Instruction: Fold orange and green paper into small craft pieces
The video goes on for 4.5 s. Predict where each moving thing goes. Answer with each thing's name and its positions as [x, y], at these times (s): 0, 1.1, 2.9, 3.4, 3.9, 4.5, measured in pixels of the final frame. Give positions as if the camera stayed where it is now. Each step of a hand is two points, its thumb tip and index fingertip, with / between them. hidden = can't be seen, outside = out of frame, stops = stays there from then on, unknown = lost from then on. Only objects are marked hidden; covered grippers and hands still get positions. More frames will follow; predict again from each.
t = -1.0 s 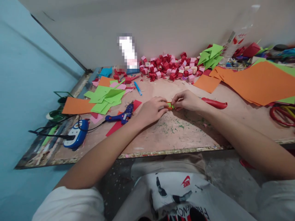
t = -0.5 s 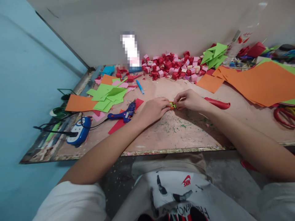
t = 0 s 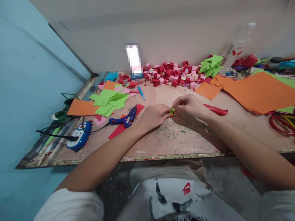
blue hot glue gun: [127, 119] [127, 119] [146, 110] [146, 117] [147, 117] [147, 119]
red paper strip: [121, 128] [121, 128] [144, 133] [138, 134] [136, 136] [135, 138]
small green folded paper cube: [173, 110] [170, 110] [172, 103] [173, 101] [169, 108] [167, 112]
left hand: [170, 115]/[171, 114] [168, 113]/[168, 114] [150, 117]/[160, 114] [149, 123]/[142, 125] [148, 124]/[145, 125] [149, 126]/[144, 126]
right hand: [175, 109]/[173, 109] [171, 112]/[169, 111] [172, 104]/[173, 100] [173, 102]/[174, 99] [169, 108]/[170, 105] [166, 110]/[168, 107]

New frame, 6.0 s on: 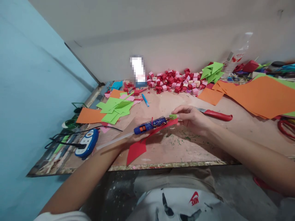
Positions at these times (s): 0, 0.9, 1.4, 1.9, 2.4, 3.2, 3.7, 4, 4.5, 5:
blue hot glue gun: [152, 125] [151, 125] [148, 122] [139, 121] [132, 120] [131, 123] stops
red paper strip: [142, 143] [142, 142] [141, 141] [133, 137] [126, 133] [123, 132] stops
small green folded paper cube: [173, 116] [174, 116] [178, 111] [186, 102] [191, 95] [183, 103] [176, 116] [173, 120] stops
small orange and green paper craft piece: [174, 118] [174, 118] [174, 118] [174, 118] [174, 118] [173, 120] [173, 122] [174, 123] stops
left hand: [153, 132]/[154, 132] [153, 133]/[149, 133] [149, 129]/[146, 128] unknown
right hand: [173, 117]/[175, 113] [174, 116]/[175, 113] [178, 112]/[178, 108] [187, 104]/[187, 98] [191, 97]/[192, 92] [184, 103]/[185, 100] [179, 115]/[175, 117] [177, 119]/[174, 121] [174, 120]/[172, 122] [175, 121]/[172, 124]

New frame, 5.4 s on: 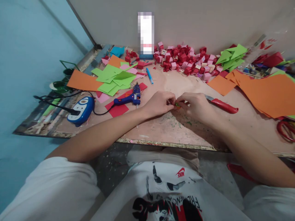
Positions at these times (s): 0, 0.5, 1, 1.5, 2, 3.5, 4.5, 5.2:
small green folded paper cube: [177, 104] [178, 104] [178, 104] [178, 103] [179, 101] [176, 97] [177, 96] [178, 99]
small orange and green paper craft piece: [177, 107] [177, 107] [178, 107] [178, 106] [178, 104] [175, 96] [176, 94] [178, 96]
left hand: [172, 106]/[173, 107] [172, 106]/[172, 107] [173, 106]/[173, 106] [174, 107]/[171, 105] [174, 106]/[172, 104] [176, 101]/[175, 95] [182, 100]/[177, 94] [183, 100]/[179, 97]
right hand: [181, 104]/[176, 107] [181, 104]/[176, 106] [183, 104]/[176, 106] [182, 104]/[176, 106] [182, 99]/[178, 98] [176, 97]/[177, 93] [175, 99]/[176, 95] [176, 99]/[175, 95]

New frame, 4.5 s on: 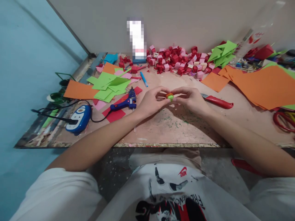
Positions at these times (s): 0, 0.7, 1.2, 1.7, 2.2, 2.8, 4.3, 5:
small orange and green paper craft piece: [169, 95] [171, 97] [170, 97] [170, 96] [170, 96] [170, 96] [169, 99] [172, 101]
left hand: [176, 100]/[171, 95] [177, 100]/[173, 98] [173, 102]/[173, 98] [173, 102]/[172, 98] [174, 102]/[172, 98] [172, 101]/[172, 97] [168, 101]/[170, 99] [170, 101]/[170, 98]

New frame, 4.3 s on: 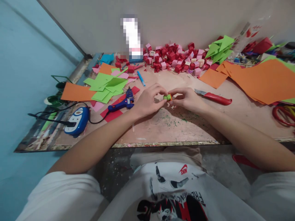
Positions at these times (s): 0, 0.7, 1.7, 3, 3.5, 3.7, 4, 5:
left hand: [166, 99]/[167, 98] [167, 99]/[168, 96] [169, 100]/[169, 96] [166, 98]/[171, 97] [167, 98]/[170, 99] [167, 98]/[170, 100] [167, 99]/[170, 100] [166, 96]/[169, 92]

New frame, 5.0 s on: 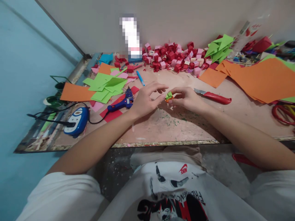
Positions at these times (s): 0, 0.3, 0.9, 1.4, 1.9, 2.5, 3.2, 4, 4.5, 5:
small green folded paper cube: [169, 95] [170, 93] [167, 92] [167, 87] [167, 90] [172, 125] [164, 40] stops
small orange and green paper craft piece: [169, 99] [169, 98] [170, 96] [170, 93] [170, 92] [177, 119] [169, 39] stops
left hand: [165, 95]/[169, 92] [158, 99]/[170, 92] [164, 100]/[173, 89] [163, 96]/[168, 85] [166, 95]/[167, 92] [160, 86]/[161, 88] [167, 104]/[168, 106] [169, 97]/[169, 97] [172, 98]/[168, 100] [169, 95]/[164, 103]
right hand: [166, 103]/[167, 99] [167, 102]/[166, 97] [167, 99]/[165, 97] [169, 93]/[171, 90] [169, 91]/[171, 89] [171, 109]/[169, 110] [169, 93]/[171, 97] [167, 94]/[169, 101] [165, 97]/[169, 105] [167, 93]/[173, 101]

